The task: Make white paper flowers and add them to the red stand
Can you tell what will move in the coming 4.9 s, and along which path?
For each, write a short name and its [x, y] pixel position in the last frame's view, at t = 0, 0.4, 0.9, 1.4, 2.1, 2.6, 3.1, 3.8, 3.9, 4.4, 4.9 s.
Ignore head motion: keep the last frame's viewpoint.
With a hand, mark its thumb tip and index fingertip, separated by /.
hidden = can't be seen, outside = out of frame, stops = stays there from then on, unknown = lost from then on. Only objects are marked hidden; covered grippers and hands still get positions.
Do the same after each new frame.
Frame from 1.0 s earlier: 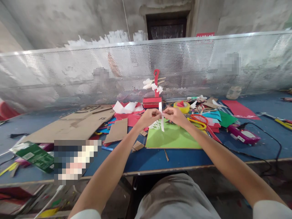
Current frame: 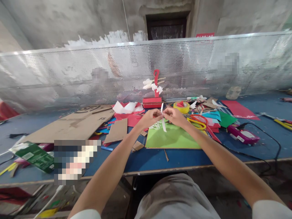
white paper strip: [162, 115] [162, 116] [162, 116] [162, 116] [162, 116] [161, 113] [161, 114] [162, 113] [161, 112] [156, 111] [142, 107]
white paper strip: [162, 115] [162, 116] [162, 116] [162, 116] [162, 116] [162, 112] [162, 114] [162, 112] [161, 112] [164, 111] [172, 113]
left hand: [164, 117]/[162, 117] [162, 116]/[161, 117] [163, 116]/[161, 117] [162, 116]/[161, 117] [160, 116]/[158, 115] [161, 116]/[160, 115] [160, 115]/[161, 114] [159, 114]/[160, 114] [160, 115]/[160, 115] [152, 112]/[153, 111] [138, 109]/[138, 109]
right hand: [164, 114]/[163, 115] [163, 115]/[163, 116] [163, 115]/[163, 116] [163, 115]/[163, 116] [163, 115]/[163, 116] [161, 117]/[164, 115] [163, 115]/[163, 114] [163, 114]/[164, 114] [162, 116]/[163, 114] [167, 113]/[168, 112] [171, 108]/[172, 108]

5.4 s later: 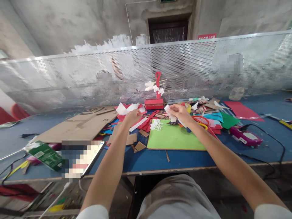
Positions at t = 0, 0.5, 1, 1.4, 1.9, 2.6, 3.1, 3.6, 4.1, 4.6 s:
white paper strip: [171, 113] [163, 118] [162, 118] [162, 118] [163, 118] [161, 118] [162, 118] [166, 119] [165, 118] [167, 116]
left hand: [142, 116]/[142, 115] [160, 115]/[160, 112] [162, 117]/[161, 116] [161, 117]/[160, 118] [163, 118]/[162, 119] [162, 119]/[161, 118] [162, 120]/[162, 120] [163, 120]/[162, 121] stops
right hand: [168, 111]/[168, 110] [163, 118]/[163, 115] [163, 119]/[163, 115] [163, 119]/[163, 115] [163, 119]/[163, 116] [164, 119]/[164, 115] [162, 121]/[163, 119] [166, 121]/[162, 120] [164, 118]/[164, 118] [166, 114]/[168, 114]

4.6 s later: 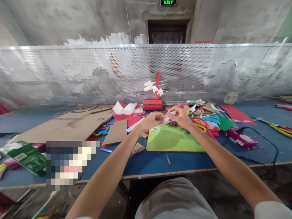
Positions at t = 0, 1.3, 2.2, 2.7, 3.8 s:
white paper strip: [168, 116] [168, 116] [161, 117] stops
left hand: [165, 122]/[164, 121] [166, 121]/[169, 120] [161, 114]/[162, 110] [161, 114]/[160, 112] [159, 117]/[163, 115]
right hand: [167, 114]/[168, 114] [167, 115]/[167, 115] [163, 120]/[163, 119] [164, 120]/[163, 118] [164, 118]/[164, 119]

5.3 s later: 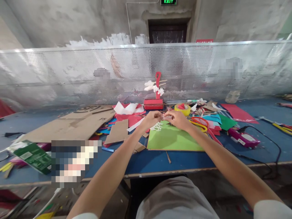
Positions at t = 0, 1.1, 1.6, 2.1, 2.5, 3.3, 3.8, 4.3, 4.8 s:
right hand: [164, 120]/[164, 118] [165, 117]/[164, 117] [165, 115]/[165, 117] [166, 114]/[168, 120] [165, 117]/[165, 118] [165, 116]/[169, 123] [165, 117]/[165, 116] [166, 114]/[170, 122] [165, 117]/[166, 117]

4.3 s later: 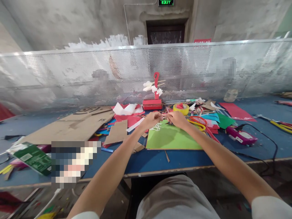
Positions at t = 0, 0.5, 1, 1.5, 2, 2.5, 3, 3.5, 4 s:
left hand: [161, 119]/[162, 120] [162, 118]/[162, 120] [162, 116]/[161, 118] [163, 116]/[161, 118] [163, 117]/[161, 118] [161, 116]/[159, 117] [161, 118]/[160, 119] [153, 122]/[153, 122] [149, 118]/[148, 117]
right hand: [164, 114]/[168, 122] [164, 117]/[164, 117] [165, 114]/[168, 121] [163, 117]/[164, 117] [165, 115]/[163, 117] [164, 116]/[165, 116] [165, 114]/[167, 121] stops

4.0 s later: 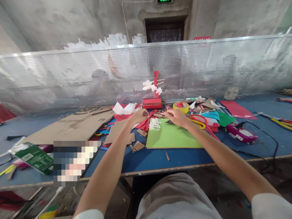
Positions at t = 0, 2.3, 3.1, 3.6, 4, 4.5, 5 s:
white paper strip: hidden [138, 122] [165, 111] [165, 112] [163, 113] [162, 112] [163, 109]
left hand: [148, 117]/[148, 116] [138, 120]/[140, 116] [162, 112]/[160, 107] [164, 115]/[162, 115] stops
right hand: [164, 113]/[167, 119] [164, 115]/[169, 120] [164, 112]/[163, 111] [164, 113]/[166, 111] [164, 113]/[167, 111] [163, 114]/[164, 114] [163, 114]/[164, 115]

